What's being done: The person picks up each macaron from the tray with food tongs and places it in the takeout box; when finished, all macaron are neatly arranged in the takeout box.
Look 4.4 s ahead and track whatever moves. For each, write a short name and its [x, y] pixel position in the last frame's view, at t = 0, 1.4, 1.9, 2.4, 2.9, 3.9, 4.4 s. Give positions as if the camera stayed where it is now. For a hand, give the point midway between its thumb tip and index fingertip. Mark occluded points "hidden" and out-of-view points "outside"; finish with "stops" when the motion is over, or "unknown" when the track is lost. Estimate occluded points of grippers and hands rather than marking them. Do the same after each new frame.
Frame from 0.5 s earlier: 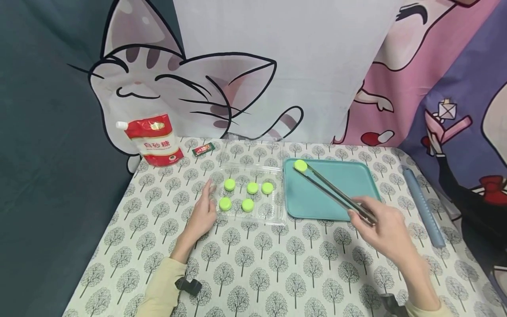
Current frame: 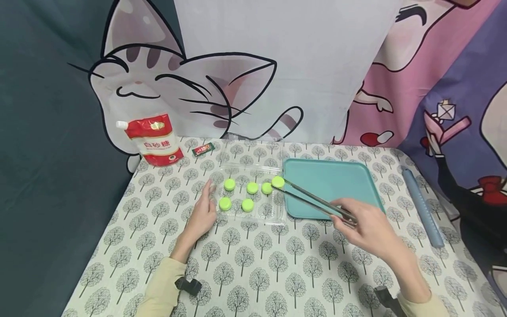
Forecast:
metal food tongs: [316, 202] [302, 212] [331, 203] [374, 191] [400, 194] [396, 205] [407, 213]
green macaron: [278, 182] [265, 207] stops
right hand: [332, 214] [315, 215] [345, 214] [386, 202] [410, 204] [403, 201] [354, 174]

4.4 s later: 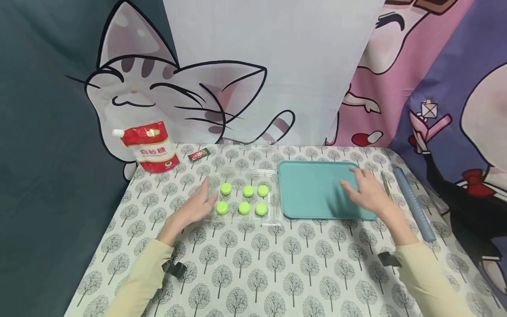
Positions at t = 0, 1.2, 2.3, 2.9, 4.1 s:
right hand: [345, 172] [278, 142] [287, 163] [281, 210] unknown

